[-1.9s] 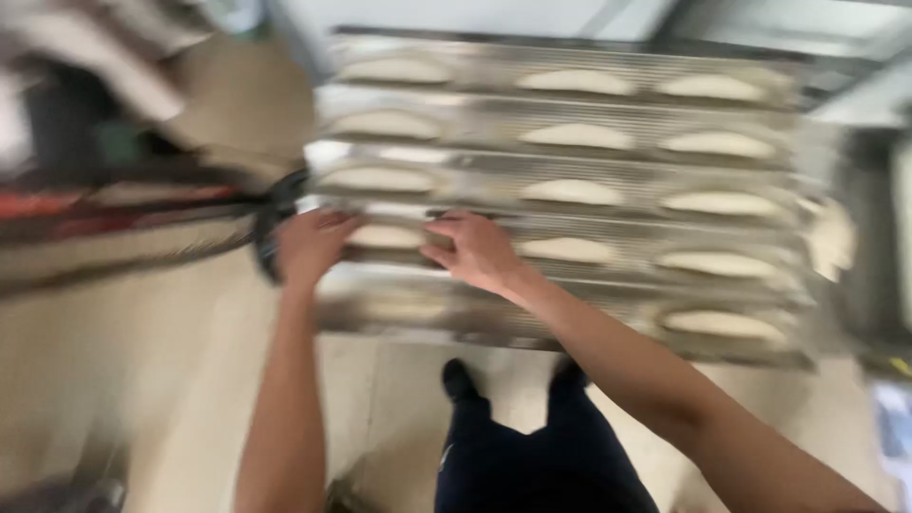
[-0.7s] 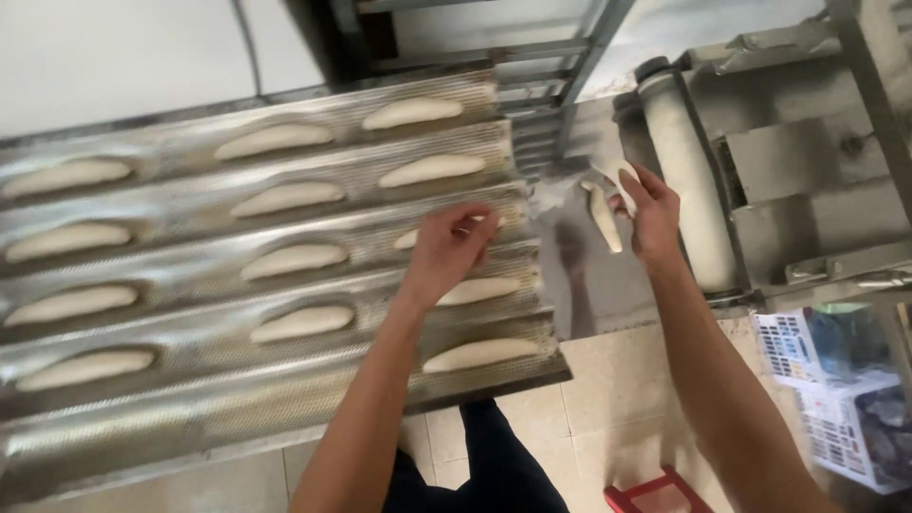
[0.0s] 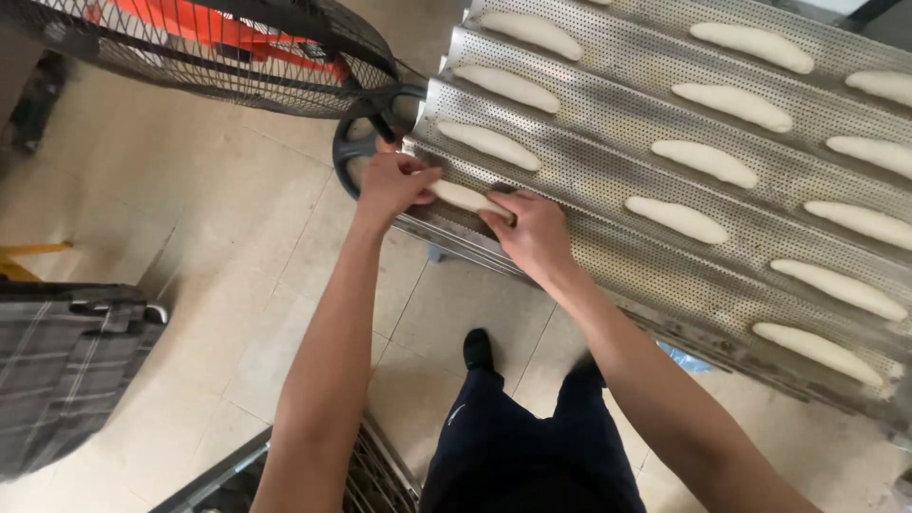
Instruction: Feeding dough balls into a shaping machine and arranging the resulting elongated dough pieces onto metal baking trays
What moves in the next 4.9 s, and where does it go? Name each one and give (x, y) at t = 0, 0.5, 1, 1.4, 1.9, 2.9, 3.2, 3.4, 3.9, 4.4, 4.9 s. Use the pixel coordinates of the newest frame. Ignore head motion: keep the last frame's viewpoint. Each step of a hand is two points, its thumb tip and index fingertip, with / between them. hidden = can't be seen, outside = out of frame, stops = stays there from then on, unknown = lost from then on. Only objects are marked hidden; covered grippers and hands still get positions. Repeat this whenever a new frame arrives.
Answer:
elongated dough piece: hidden outside outside outside (654, 283) hidden hidden hidden hidden (634, 322) hidden
left hand: (443, 172)/(430, 167) (555, 145)/(529, 139) outside/(906, 241) outside/(911, 267) (620, 268)/(623, 258) outside/(429, 489) outside outside outside outside outside
right hand: (480, 218)/(485, 200) outside outside outside (669, 306)/(667, 283) (455, 432)/(428, 413) outside outside outside (573, 473)/(569, 473) outside

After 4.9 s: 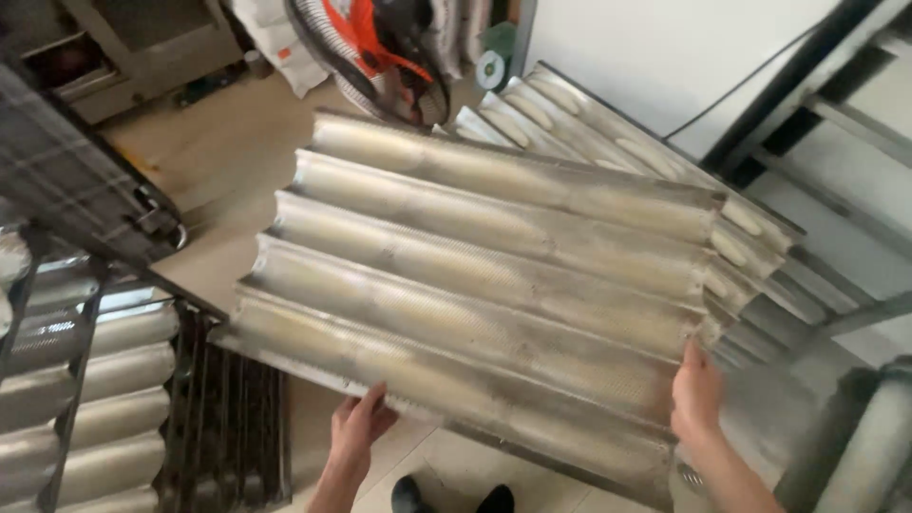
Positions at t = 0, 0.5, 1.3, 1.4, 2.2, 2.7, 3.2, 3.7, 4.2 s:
perforated metal baguette tray: (477, 292) (594, 198) (896, 274) hidden hidden hidden hidden hidden hidden
left hand: (382, 386)/(381, 400) (504, 231)/(491, 247) outside outside unknown
right hand: (697, 343)/(677, 358) (773, 307)/(765, 318) outside outside unknown

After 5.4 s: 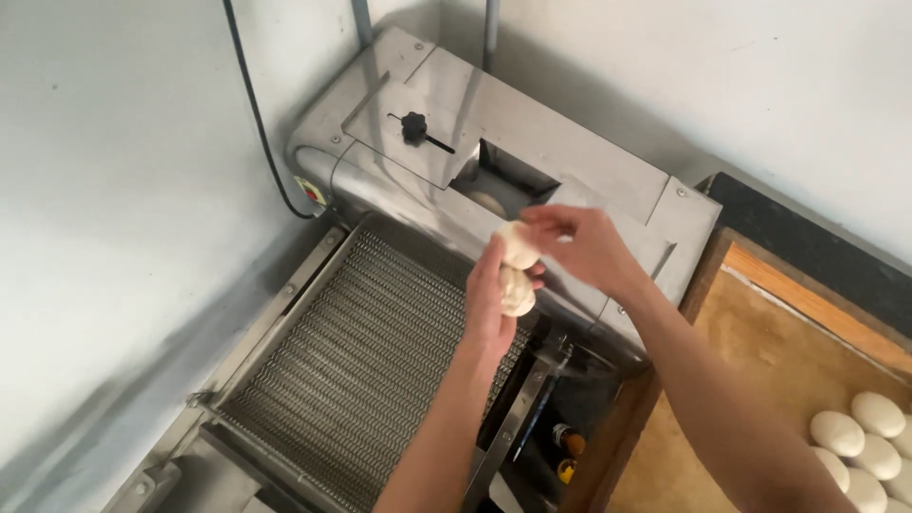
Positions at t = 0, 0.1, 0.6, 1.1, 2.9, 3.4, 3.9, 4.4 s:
round dough ball: (516, 292) (526, 279) (517, 259) (492, 190) hidden hidden hidden hidden
round dough ball: (516, 245) (526, 227) (487, 196) hidden hidden hidden hidden hidden
round dough ball: hidden hidden hidden hidden outside (542, 390) (510, 284) (500, 274)
round dough ball: hidden hidden hidden hidden outside (556, 330) (507, 236) (482, 194)
round dough ball: hidden hidden hidden hidden outside (558, 223) (475, 199) hidden
left hand: (492, 239)/(519, 234) (484, 224)/(512, 214) (464, 242)/(507, 227) (502, 284)/(539, 272) outside (551, 329)/(554, 315) (479, 233)/(501, 230) (439, 252)/(502, 236)
right hand: (532, 238)/(521, 212) (520, 240)/(527, 204) (539, 214)/(533, 196) (497, 183)/(491, 172) outside (552, 242)/(563, 199) (514, 227)/(517, 202) (512, 198)/(506, 179)

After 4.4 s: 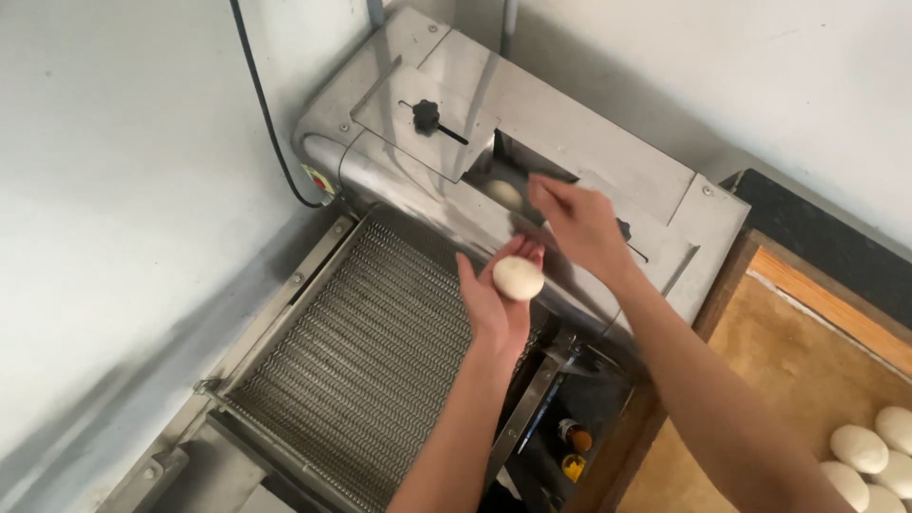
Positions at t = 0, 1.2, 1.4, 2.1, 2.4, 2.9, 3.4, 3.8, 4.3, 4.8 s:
left hand: (454, 253)/(520, 238) outside outside outside outside outside outside outside outside outside
right hand: (532, 199)/(526, 178) outside outside outside outside outside outside outside outside outside

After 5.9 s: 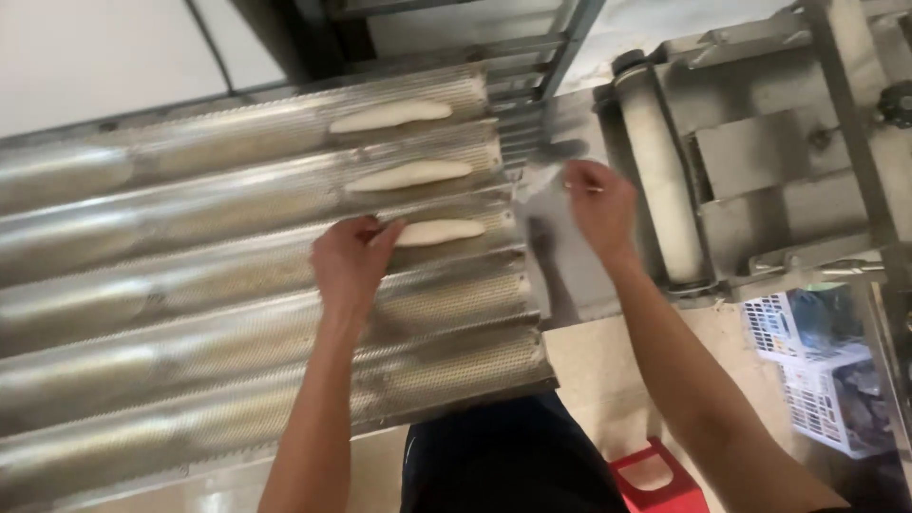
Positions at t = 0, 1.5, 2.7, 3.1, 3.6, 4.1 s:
elongated dough piece: hidden (459, 328) (441, 303) stops
elongated dough piece: hidden (580, 263) (621, 158) (495, 365) (468, 371) (463, 366)
left hand: (401, 223)/(381, 224) (432, 327)/(435, 311) (565, 207)/(553, 207) (474, 366)/(468, 350) (448, 375)/(425, 371) (470, 291)/(462, 300)
right hand: (569, 177)/(567, 170) (474, 345)/(464, 307) (624, 176)/(625, 149) (508, 380)/(494, 344) (577, 257)/(577, 251) (590, 183)/(594, 179)

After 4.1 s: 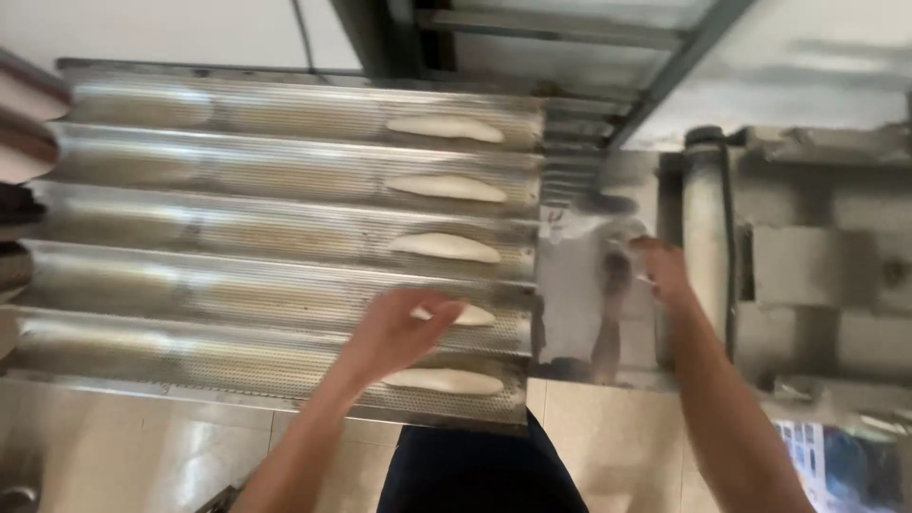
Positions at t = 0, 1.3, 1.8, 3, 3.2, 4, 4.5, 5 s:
elongated dough piece: (636, 249) (262, 107) hidden hidden hidden hidden hidden hidden
left hand: (463, 304)/(456, 312) (317, 102)/(318, 99) outside outside outside outside outside outside
right hand: (630, 241)/(636, 239) (520, 120)/(518, 93) outside outside outside outside outside outside

